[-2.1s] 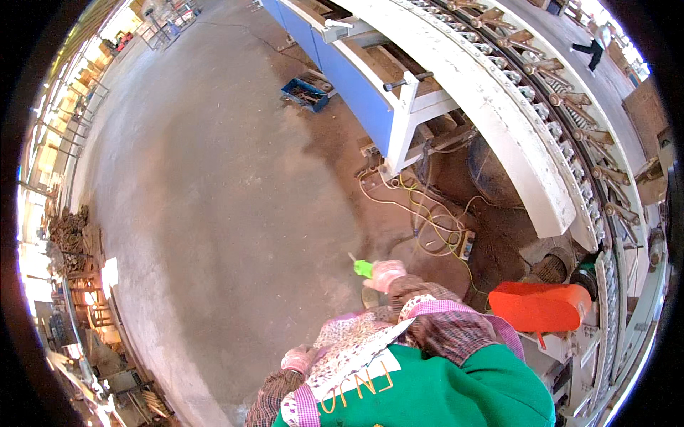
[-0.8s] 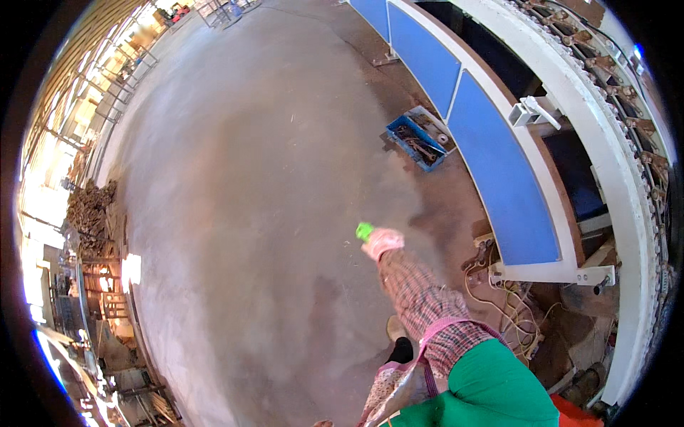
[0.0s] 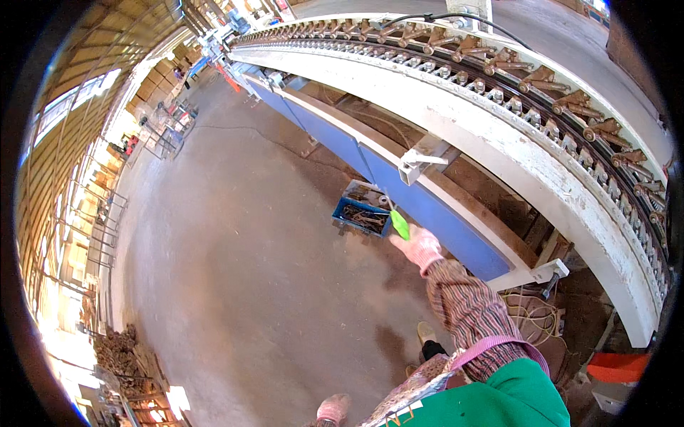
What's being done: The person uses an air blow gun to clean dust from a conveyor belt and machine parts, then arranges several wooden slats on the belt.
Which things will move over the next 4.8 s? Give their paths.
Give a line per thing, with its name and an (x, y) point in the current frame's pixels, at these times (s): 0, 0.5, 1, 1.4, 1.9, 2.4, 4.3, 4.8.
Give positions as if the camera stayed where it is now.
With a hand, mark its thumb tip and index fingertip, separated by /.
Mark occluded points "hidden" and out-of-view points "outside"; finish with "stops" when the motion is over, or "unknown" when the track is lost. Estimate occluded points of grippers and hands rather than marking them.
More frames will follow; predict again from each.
green air blow gun: (400, 223) (413, 234) (490, 209) (489, 224) (516, 233) (427, 346) (250, 178) (301, 169)
thin pale air hose: (531, 317) (532, 323) (477, 306) (482, 300) (486, 311) (513, 322) (301, 188) (340, 194)
left hand: (349, 409)/(350, 403) (354, 409)/(351, 404) (342, 393)/(344, 385) (343, 392)/(343, 386) (357, 383)/(358, 377) (343, 388)/(342, 388) (237, 300)/(242, 300) (222, 222)/(224, 229)
right hand: (393, 239)/(410, 234) (404, 249)/(418, 244) (482, 212)/(487, 231) (479, 228)/(488, 244) (505, 241)/(519, 249) (430, 351)/(444, 349) (250, 182)/(258, 182) (294, 172)/(302, 175)

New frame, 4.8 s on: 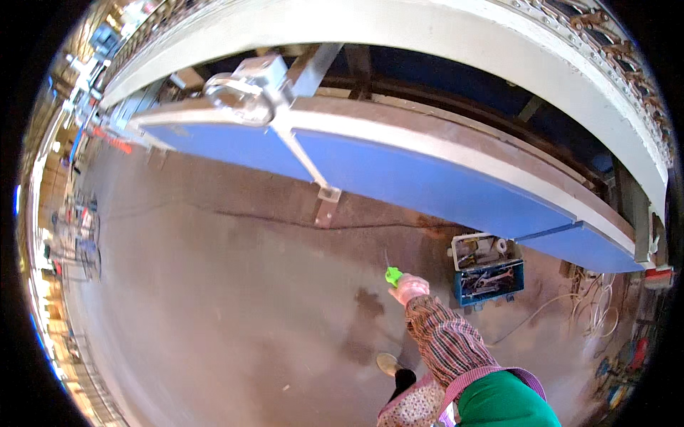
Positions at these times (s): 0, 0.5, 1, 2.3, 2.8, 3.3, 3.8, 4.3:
green air blow gun: (393, 275) (451, 251) (411, 237) (428, 191) (344, 215) (246, 212) (339, 234) (200, 300)
thin pale air hose: (556, 301) (549, 282) (545, 265) (385, 267) (366, 275) (315, 270) (373, 299) hidden
left hand: outside (357, 404)/(357, 405) (353, 407)/(355, 408) (361, 333)/(371, 332) (374, 319)/(381, 319) (340, 317)/(345, 311) (346, 332)/(357, 330) (240, 401)/(248, 400)
right hand: (390, 290)/(403, 284) (438, 259)/(448, 257) (407, 249)/(417, 248) (432, 209)/(431, 200) (340, 225)/(355, 222) (250, 226)/(262, 215) (342, 246)/(350, 237) (205, 308)/(210, 295)

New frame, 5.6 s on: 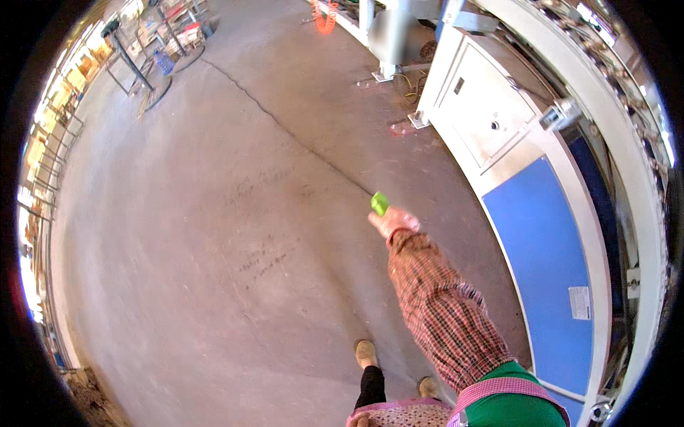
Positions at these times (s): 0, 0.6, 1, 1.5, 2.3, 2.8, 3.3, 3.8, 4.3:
green air blow gun: (379, 203) (396, 107) (384, 54) (389, 92) (390, 85) (347, 58) (303, 59) (335, 51) (351, 95)
thin pale air hose: hidden (442, 286) (441, 203) (404, 180) (389, 164) (356, 130) (323, 133) (343, 125) (287, 101)
left hand: (367, 421)/(368, 417) (348, 355)/(355, 355) (356, 269)/(354, 260) (360, 187)/(368, 193) (354, 167)/(362, 175) (340, 148)/(350, 157) (325, 134)/(336, 142) (325, 131)/(334, 138) (280, 103)/(288, 111)
right hand: (375, 218)/(391, 219) (387, 114)/(404, 118) (375, 61)/(393, 67) (381, 96)/(394, 102) (382, 88)/(396, 93) (334, 64)/(348, 66) (297, 63)/(311, 64) (327, 56)/(343, 56) (341, 95)/(354, 103)

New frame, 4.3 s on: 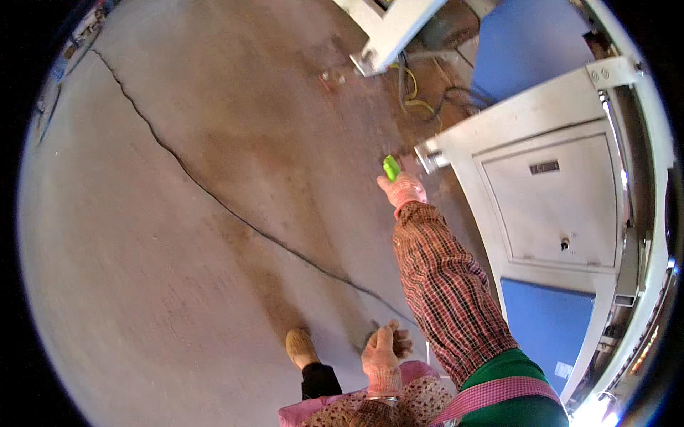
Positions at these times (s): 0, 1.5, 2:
green air blow gun: (391, 168) (574, 164) (559, 300)
thin pale air hose: (427, 352) outside outside
left hand: (383, 326)/(395, 324) (265, 384)/(270, 381) (263, 425)/(261, 421)
right hand: (381, 176)/(398, 178) (565, 176)/(548, 190) (546, 321)/(544, 312)

